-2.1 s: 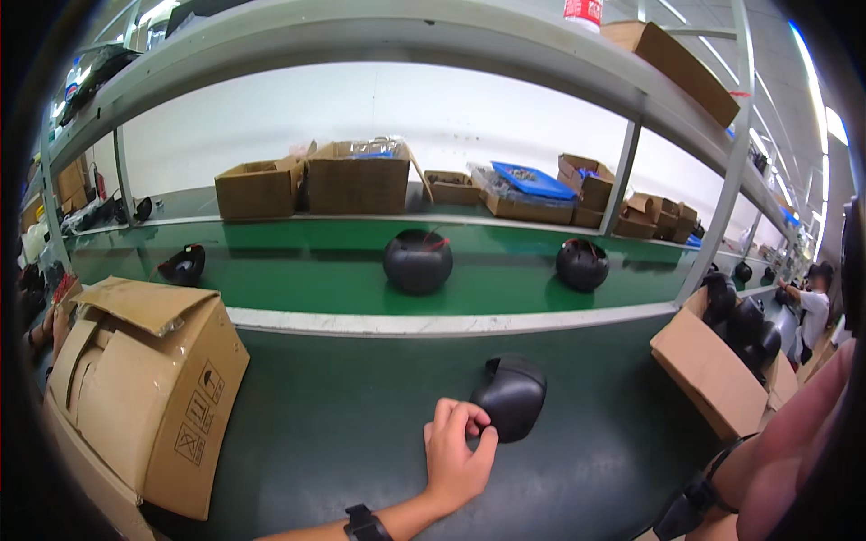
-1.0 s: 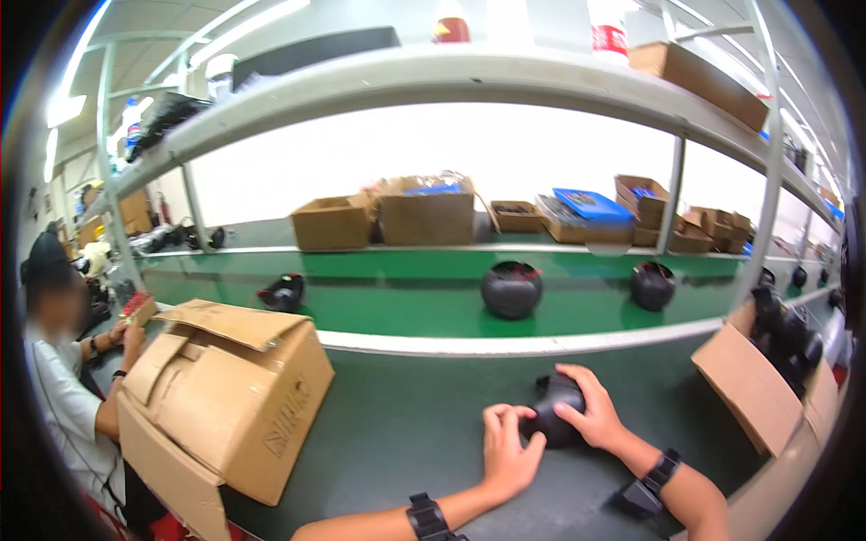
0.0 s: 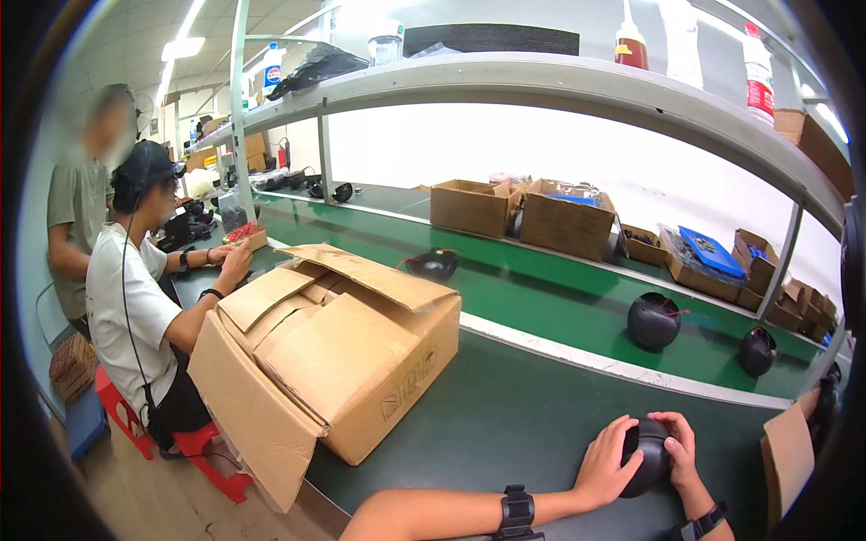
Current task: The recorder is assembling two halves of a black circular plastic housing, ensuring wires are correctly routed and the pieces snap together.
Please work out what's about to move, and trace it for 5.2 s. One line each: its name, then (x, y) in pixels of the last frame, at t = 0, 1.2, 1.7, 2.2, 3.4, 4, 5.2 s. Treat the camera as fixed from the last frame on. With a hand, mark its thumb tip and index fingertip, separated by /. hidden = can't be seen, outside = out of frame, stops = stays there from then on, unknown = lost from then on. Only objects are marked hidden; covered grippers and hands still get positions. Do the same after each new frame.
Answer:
black plastic housing half without wires: (644, 456) (675, 409) stops
black plastic housing half with wires: (433, 265) (433, 265) (452, 277) (490, 275) (657, 433) (651, 472) (653, 466)
left hand: (638, 450)/(632, 417) (641, 459)/(637, 454) (635, 479)/(632, 473) (648, 485)/(646, 479) (630, 460)/(636, 388) (636, 489)/(658, 452) (632, 453)/(626, 461)
right hand: (667, 441)/(658, 417) (685, 391)/(689, 371) (469, 287)/(472, 276) (491, 277)/(498, 274) (663, 458)/(669, 448) (657, 461)/(658, 451) (668, 456)/(669, 450)

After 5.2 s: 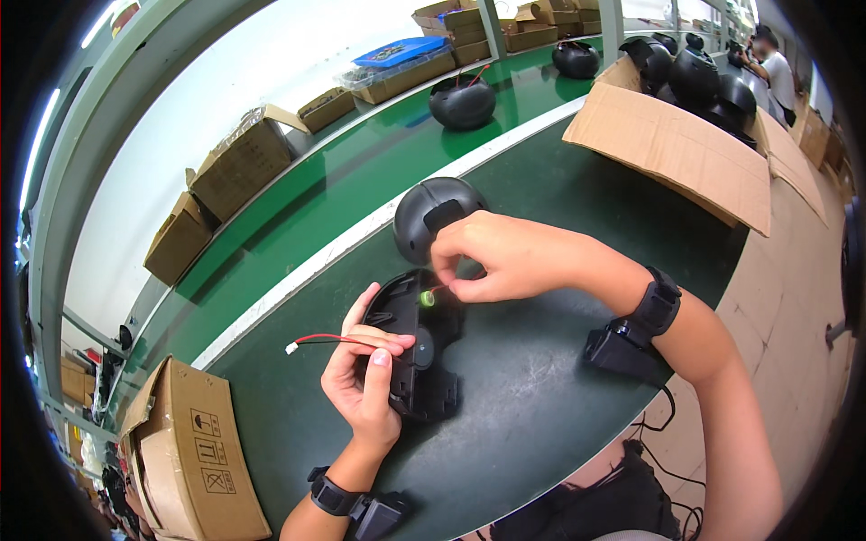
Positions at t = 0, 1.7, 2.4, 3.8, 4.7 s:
black plastic housing half with wires: (413, 345) (422, 364) (432, 357) stops
left hand: (382, 347)/(391, 355) (428, 356)/(438, 355) (428, 354)/(440, 352) (433, 361)/(442, 358) (437, 359)/(439, 359)
right hand: (456, 290)/(453, 279) (438, 328)/(411, 293) (453, 320)/(418, 288) (458, 319)/(422, 296) (474, 225)/(451, 190)

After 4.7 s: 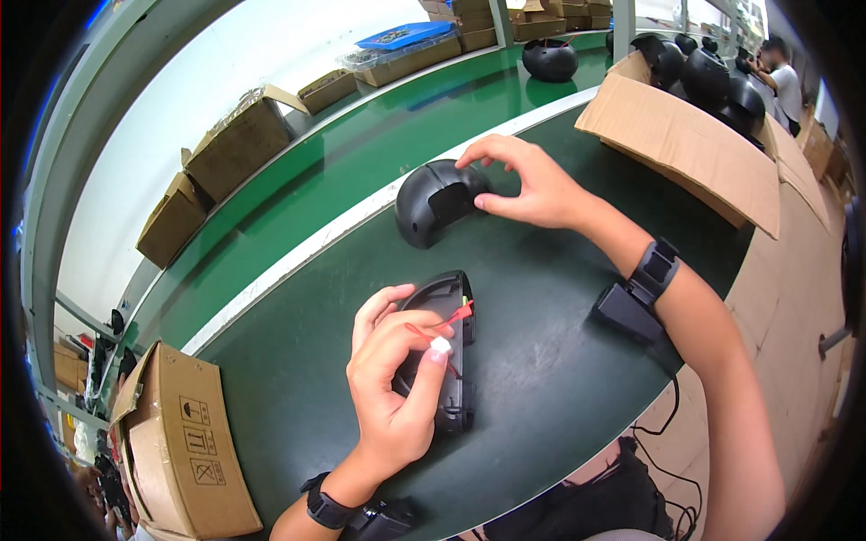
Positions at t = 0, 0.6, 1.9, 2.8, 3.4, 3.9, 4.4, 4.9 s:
black plastic housing half without wires: (440, 200) (453, 225) (435, 316) (449, 319) (450, 322) (450, 322) (449, 320) (441, 291)
black plastic housing half with wires: (437, 352) (411, 339) (380, 326) (390, 330) (390, 332) (387, 329) (382, 327) (379, 300)
left hand: (442, 348)/(444, 348) (389, 329)/(396, 343) (371, 312)/(381, 324) (379, 321)/(388, 323) (380, 327)/(390, 316) (379, 337)/(383, 309) (377, 341)/(371, 292) (366, 320)/(344, 261)
right hand: (482, 209)/(460, 171) (465, 234)/(441, 207) (434, 268)/(399, 236) (439, 271)/(401, 248) (432, 277)/(395, 249) (434, 283)/(399, 249) (436, 272)/(400, 250) (444, 233)/(408, 223)

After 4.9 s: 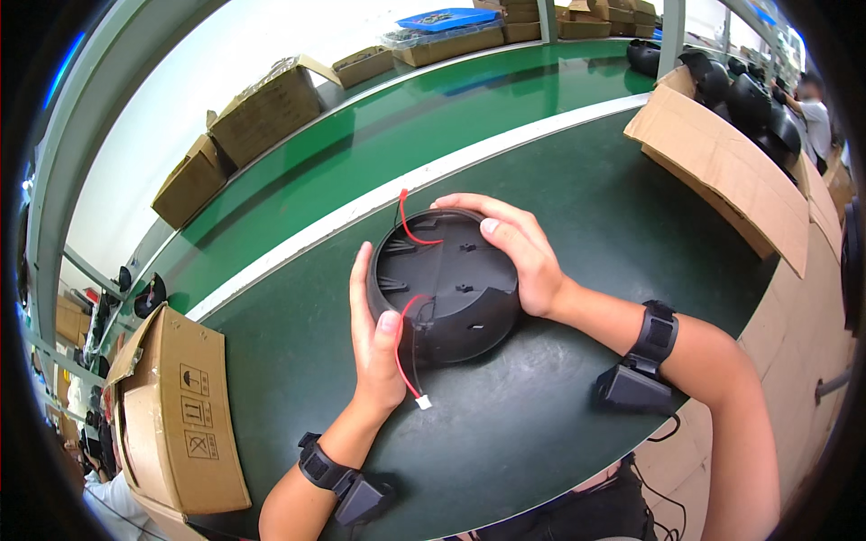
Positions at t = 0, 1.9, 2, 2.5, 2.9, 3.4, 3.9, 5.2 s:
black plastic housing half without wires: (478, 285) (479, 295) (478, 296) (479, 303) (477, 314) (475, 316) (474, 329) (484, 334)
black plastic housing half with wires: (406, 287) (408, 298) (408, 298) (410, 304) (406, 320) (406, 319) (402, 325) (409, 334)
left hand: (393, 306)/(372, 242) (409, 294)/(413, 284) (407, 293)/(412, 283) (388, 294)/(399, 293) (407, 297)/(424, 278) (405, 297)/(400, 243) (415, 329)/(391, 221) (383, 338)/(362, 220)
right hand: (482, 224)/(444, 209) (475, 234)/(440, 214) (475, 235)/(440, 214) (478, 249)/(435, 218) (466, 267)/(431, 228) (459, 270)/(428, 225) (473, 284)/(438, 245) (481, 244)/(423, 253)

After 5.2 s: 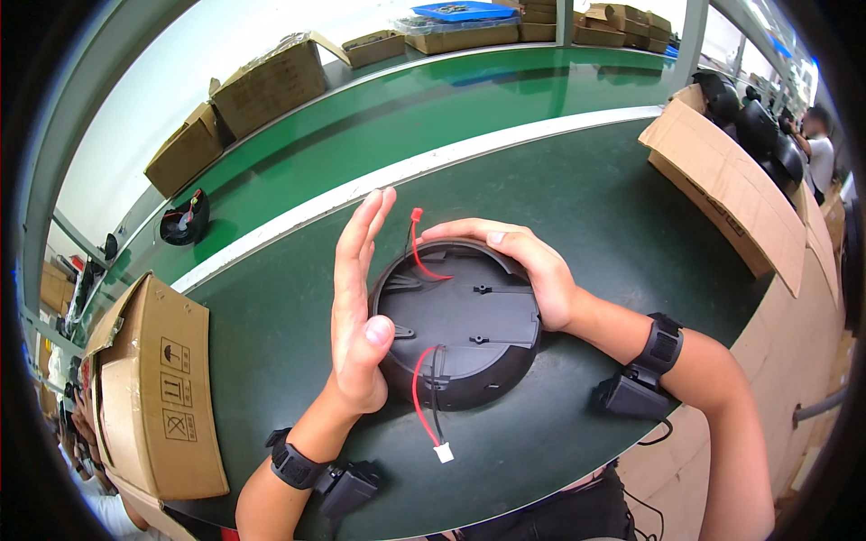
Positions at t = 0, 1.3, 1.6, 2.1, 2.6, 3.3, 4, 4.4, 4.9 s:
black plastic housing half without wires: (490, 325) (537, 282) (537, 282) (534, 270) (540, 260) (543, 264) (490, 278) (466, 143) (429, 109)
black plastic housing half with wires: (411, 319) (464, 258) (464, 259) (453, 257) (459, 260) (462, 266) (438, 241) (424, 121) (402, 101)
left hand: (390, 320)/(371, 195) (512, 360)/(395, 226) (510, 361)/(393, 226) (506, 359)/(377, 220) (501, 354)/(369, 216) (505, 355)/(365, 225) (471, 333)/(376, 222) (443, 282)/(378, 231) (456, 286)/(420, 232)
right hand: (493, 232)/(429, 236) (549, 222)/(484, 174) (547, 221)/(484, 173) (534, 209)/(475, 173) (547, 189)/(490, 189) (536, 201)/(495, 210) (541, 305)/(467, 179) (446, 168)/(465, 71) (398, 133)/(441, 74)

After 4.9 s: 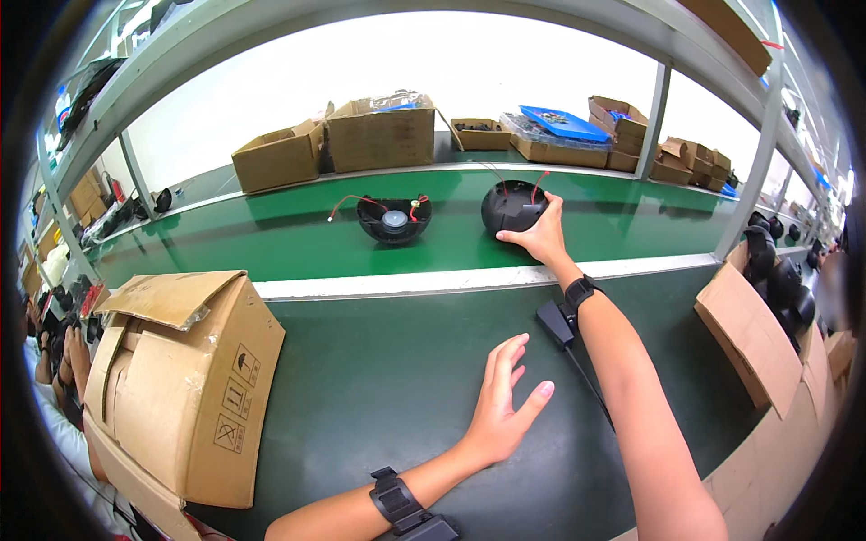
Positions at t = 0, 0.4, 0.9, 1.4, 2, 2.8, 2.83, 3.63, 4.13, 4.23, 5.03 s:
black plastic housing half without wires: (521, 215) (530, 218) (567, 215) stops
black plastic housing half with wires: (502, 202) (511, 205) (549, 199) stops
black plastic housing half with wires: (394, 220) (394, 220) (398, 223) (403, 229) (531, 409) (566, 407) (567, 406) (578, 412) (572, 424) (570, 432) (591, 432)
left hand: (548, 384)/(524, 335) (551, 378)/(528, 334) (534, 372)/(517, 347) (527, 370)/(515, 349) (492, 355)/(494, 327) (564, 445)/(571, 355) (564, 445)/(571, 354) (572, 451)/(591, 404) (577, 457)/(583, 444) (573, 450)/(573, 448) (560, 437)/(551, 443)
right hand: (501, 235)/(549, 193) (536, 246)/(568, 186) (430, 240)/(424, 225) (433, 243)/(437, 229) (552, 423)/(566, 412) (588, 471)/(602, 462) (590, 470)/(602, 463) (627, 417)/(629, 406) (694, 418)/(634, 377) (696, 344)/(634, 345) (601, 389)/(607, 381)

